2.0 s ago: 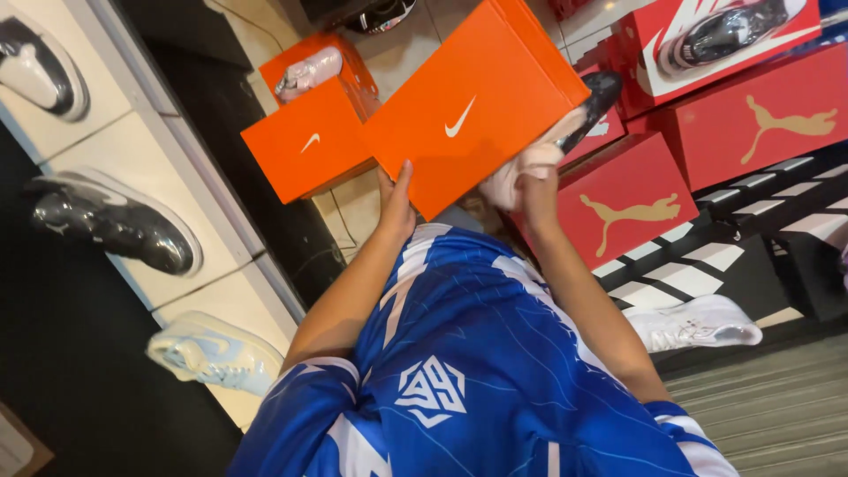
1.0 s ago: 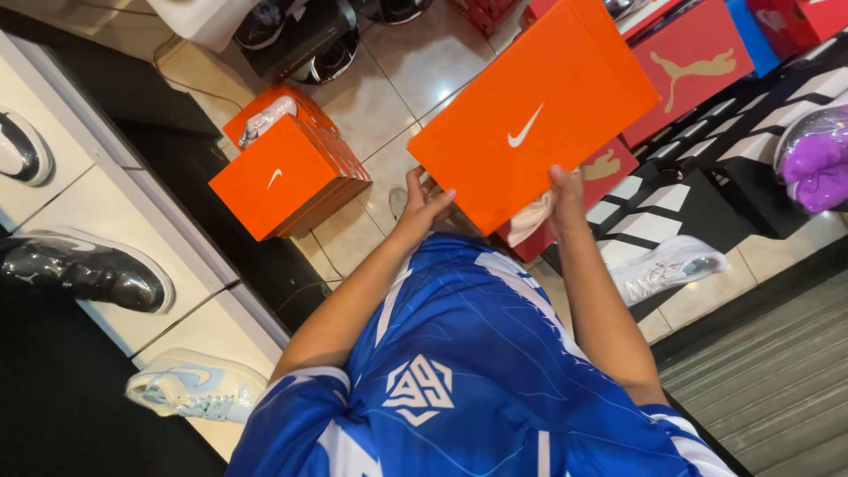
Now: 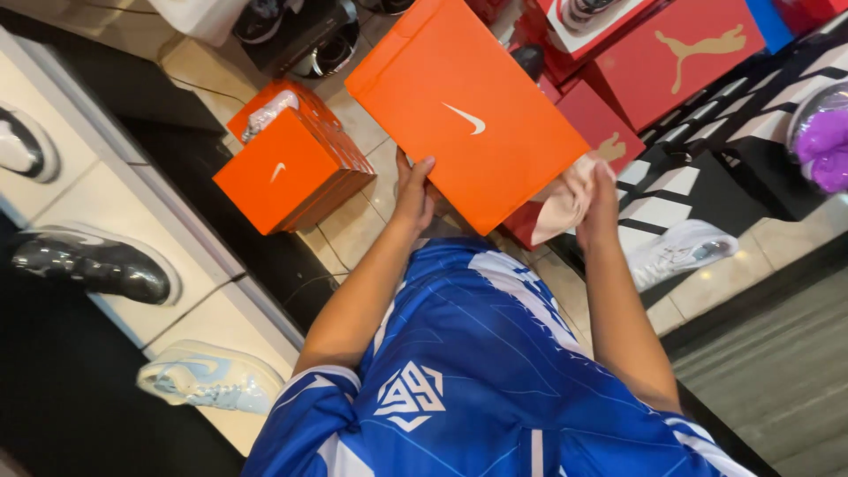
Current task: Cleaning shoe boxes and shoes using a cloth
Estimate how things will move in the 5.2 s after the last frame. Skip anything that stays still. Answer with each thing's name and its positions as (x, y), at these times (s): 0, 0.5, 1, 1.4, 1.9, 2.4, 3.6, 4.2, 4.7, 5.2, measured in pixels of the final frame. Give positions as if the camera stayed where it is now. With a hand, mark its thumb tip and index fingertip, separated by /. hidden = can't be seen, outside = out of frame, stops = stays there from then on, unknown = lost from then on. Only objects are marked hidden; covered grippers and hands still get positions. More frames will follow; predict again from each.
orange Nike shoe box: (466, 114) (472, 93) (379, 112) (272, 158) (256, 152) (272, 176) (267, 136) stops
pale pink cloth: (566, 201) (520, 226) (459, 172) (334, 142) (320, 132) (345, 140) (340, 150) (377, 160) (469, 174) (522, 187)
left hand: (430, 156)/(405, 139) (420, 151)/(396, 129) (313, 163)/(307, 156) (242, 233)/(250, 233) (232, 226)/(238, 234) (221, 221)/(225, 220) (225, 181)/(231, 190) (231, 195)/(212, 193) (470, 195)/(465, 164) (517, 159)/(521, 154)
right hand: (594, 159)/(576, 156) (526, 164)/(533, 140) (436, 145)/(444, 115) (316, 156)/(330, 128) (301, 157)/(312, 137) (328, 161)/(336, 136) (315, 161)/(335, 148) (370, 165)/(375, 156) (466, 177)/(470, 162) (532, 181)/(548, 167)

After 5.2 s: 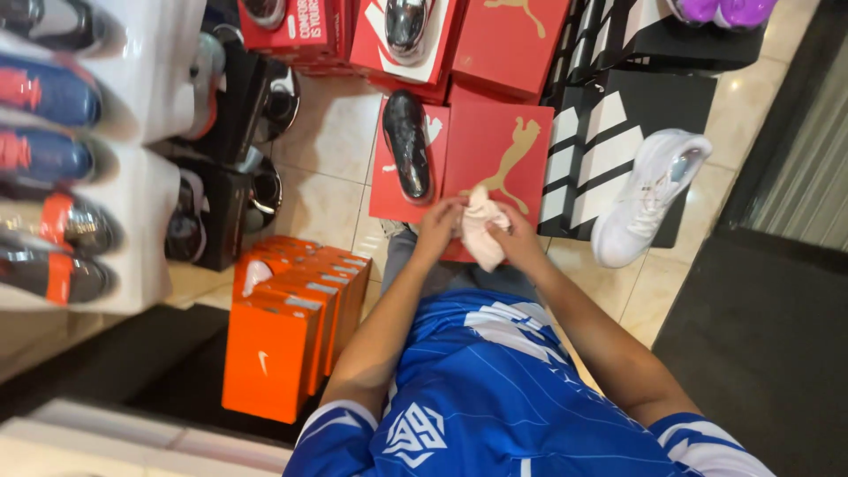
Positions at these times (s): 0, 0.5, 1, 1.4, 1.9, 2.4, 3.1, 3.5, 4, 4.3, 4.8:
pale pink cloth: (482, 228) (453, 216) (484, 236) (532, 217) (531, 217) (431, 130) (403, 169) (421, 138) (419, 136) (404, 145) (429, 181)
plastic-wrapped black sneaker with orange stripe: (408, 143) (415, 128) (434, 167) (507, 176) (507, 190) stops
left hand: (460, 205)/(461, 197) (428, 162)/(391, 129) (435, 200)/(413, 157) (508, 215)/(503, 181) (396, 459)/outside (279, 104)/(334, 146) (392, 119)/(385, 119) (380, 129)/(381, 117) (378, 138)/(376, 126) (380, 133)/(378, 127) (382, 126)/(378, 121)
right hand: (485, 221)/(490, 197) (458, 214)/(474, 196) (496, 223)/(512, 220) (538, 212)/(552, 208) (530, 222)/(547, 215) (412, 143)/(430, 147) (387, 169)/(397, 154) (391, 106)/(407, 98) (372, 107)/(385, 121) (381, 139)/(388, 124) (440, 159)/(439, 163)

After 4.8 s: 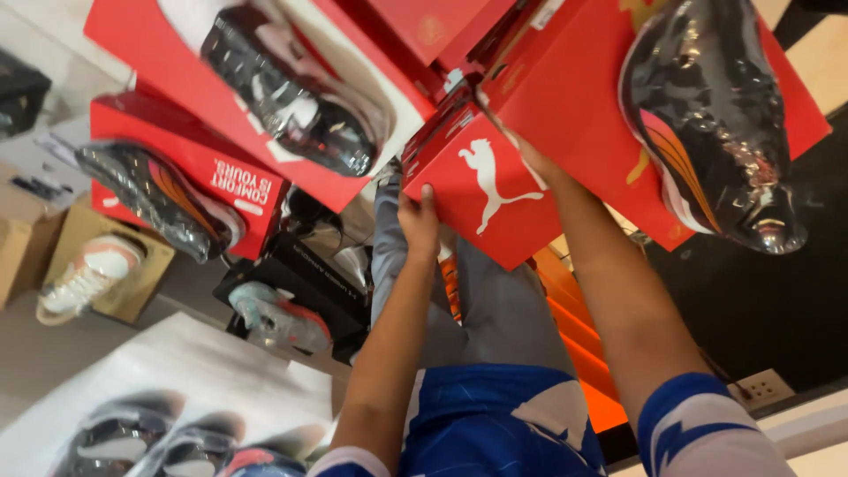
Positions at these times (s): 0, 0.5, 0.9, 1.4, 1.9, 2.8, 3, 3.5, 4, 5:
pale pink cloth: (527, 162) (547, 201) (520, 240) (555, 231) (517, 256) (467, 266) (580, 236) (564, 245) (605, 240) (517, 204)
red Puma box with white logo: (488, 183) (486, 191) (492, 190) (496, 189) (510, 176) (513, 173) (517, 176) (516, 185) (537, 190) (569, 210)
left hand: (427, 185)/(413, 178) (423, 187)/(412, 182) (424, 186)/(386, 175) (426, 185)/(406, 174) (441, 172)/(419, 162) (446, 176)/(429, 150) (457, 175)/(437, 146) (478, 164)/(445, 139) (469, 176)/(454, 147) (515, 172)/(519, 135)
right hand: (514, 131)/(509, 124) (528, 179)/(533, 167) (495, 254)/(486, 232) (554, 229)/(530, 234) (570, 228)/(549, 223) (477, 260)/(477, 247) (569, 236)/(592, 238) (593, 201)/(577, 194) (610, 214)/(588, 211) (578, 189)/(563, 166)

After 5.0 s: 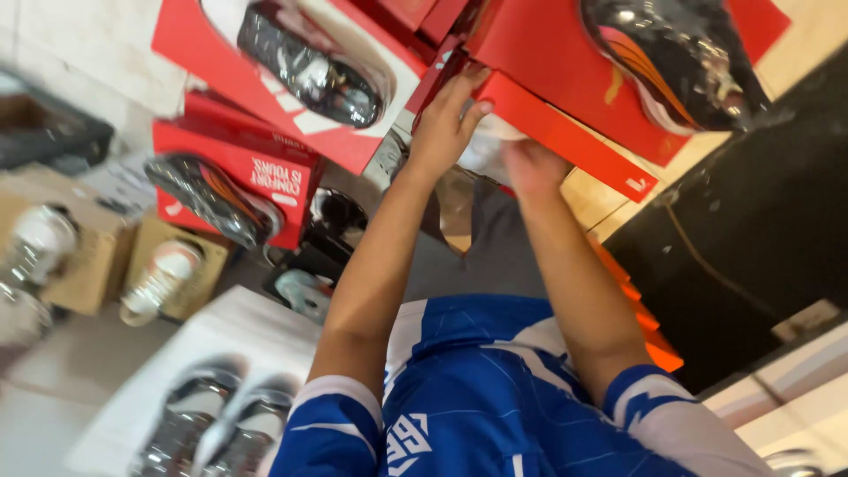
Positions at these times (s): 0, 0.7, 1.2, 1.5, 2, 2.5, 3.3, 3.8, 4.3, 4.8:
pale pink cloth: (510, 152) (517, 166) (522, 176) (525, 183) (645, 196) (562, 194) (631, 225) (679, 228) (612, 226) (593, 221)
red Puma box with white logo: (550, 139) (532, 151) (532, 154) (531, 144) (529, 142) (488, 155) (543, 195) (606, 198) (568, 192) (557, 202)
left hand: (488, 102)/(488, 71) (478, 113)/(484, 75) (467, 114)/(472, 77) (463, 94)/(469, 57) (448, 102)/(448, 101) (476, 131)/(438, 102) (535, 179)/(507, 151) (601, 182)/(585, 164) (569, 175)/(555, 163) (552, 186)/(546, 174)
right hand: (563, 128)/(546, 109) (569, 136)/(565, 125) (534, 124)/(523, 120) (536, 170)/(528, 157) (672, 192)/(656, 167) (550, 153)/(567, 163) (625, 216)/(620, 211) (672, 223)/(672, 231) (618, 208)/(621, 212) (596, 216)/(608, 215)

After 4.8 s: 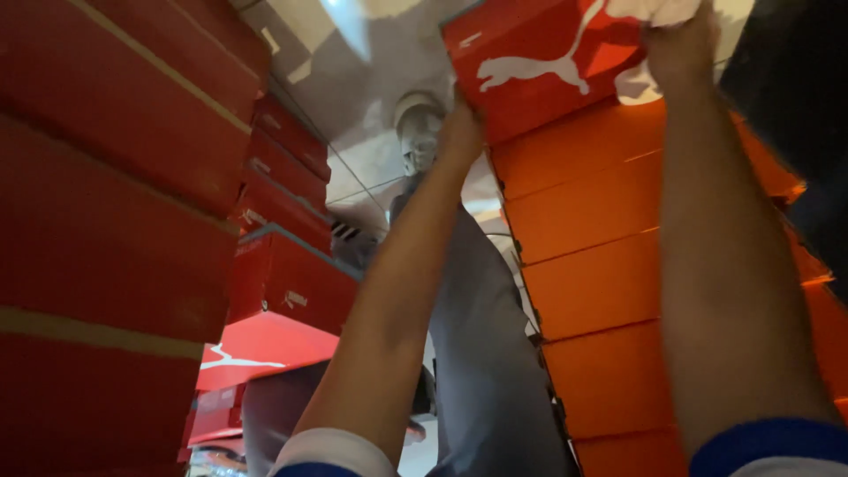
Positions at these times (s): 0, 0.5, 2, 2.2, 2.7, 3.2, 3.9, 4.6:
pale pink cloth: (645, 40) (639, 26) outside outside outside outside outside hidden
red Puma box with white logo: (550, 66) (563, 54) (526, 221) stops
left hand: (483, 111)/(466, 88) (465, 121)/(441, 90) outside outside outside outside outside outside
right hand: (645, 23)/outside (683, 15)/outside outside outside outside outside outside outside

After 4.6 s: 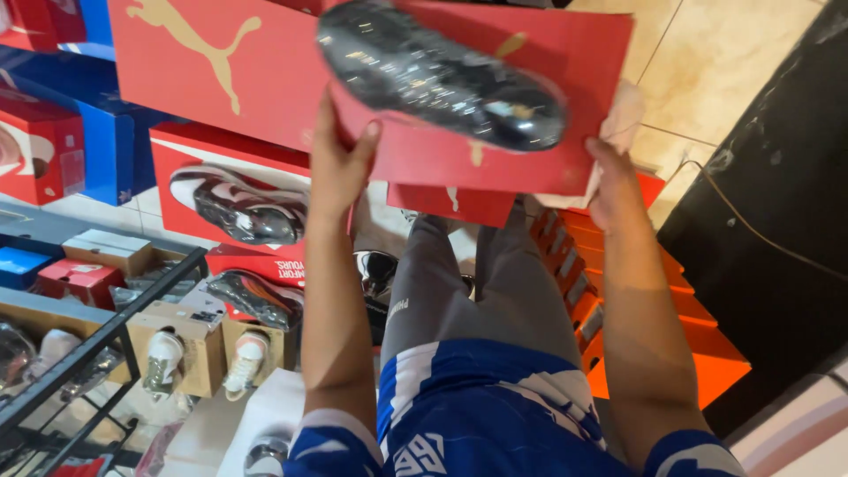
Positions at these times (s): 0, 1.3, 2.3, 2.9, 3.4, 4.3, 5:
pale pink cloth: (612, 139) (554, 207) (509, 210) (532, 284) (611, 235) (527, 7) outside
plastic-wrapped black sneaker with orange stripe: (441, 77) (193, 50) hidden (175, 61) stops
large red Puma box with gold logo: (474, 95) (447, 89) (447, 89) (447, 89) (447, 89) hidden hidden
red Puma box with white logo: (450, 203) (450, 203) (448, 194) (460, 252) (484, 156) (456, 144) (467, 138)
left hand: (375, 122)/(327, 80) (228, 88)/(159, 26) (410, 179)/(378, 169) (410, 266)/(369, 233) (395, 173)/(344, 119) (360, 118)/(320, 51) (366, 125)/(317, 61)
right hand: (580, 132)/(588, 123) (565, 199)/(568, 196) (501, 175)/(508, 179) (494, 260)/(540, 265) (565, 208)/(598, 191) (476, 79)/(494, 18) (407, 38)/(438, 12)

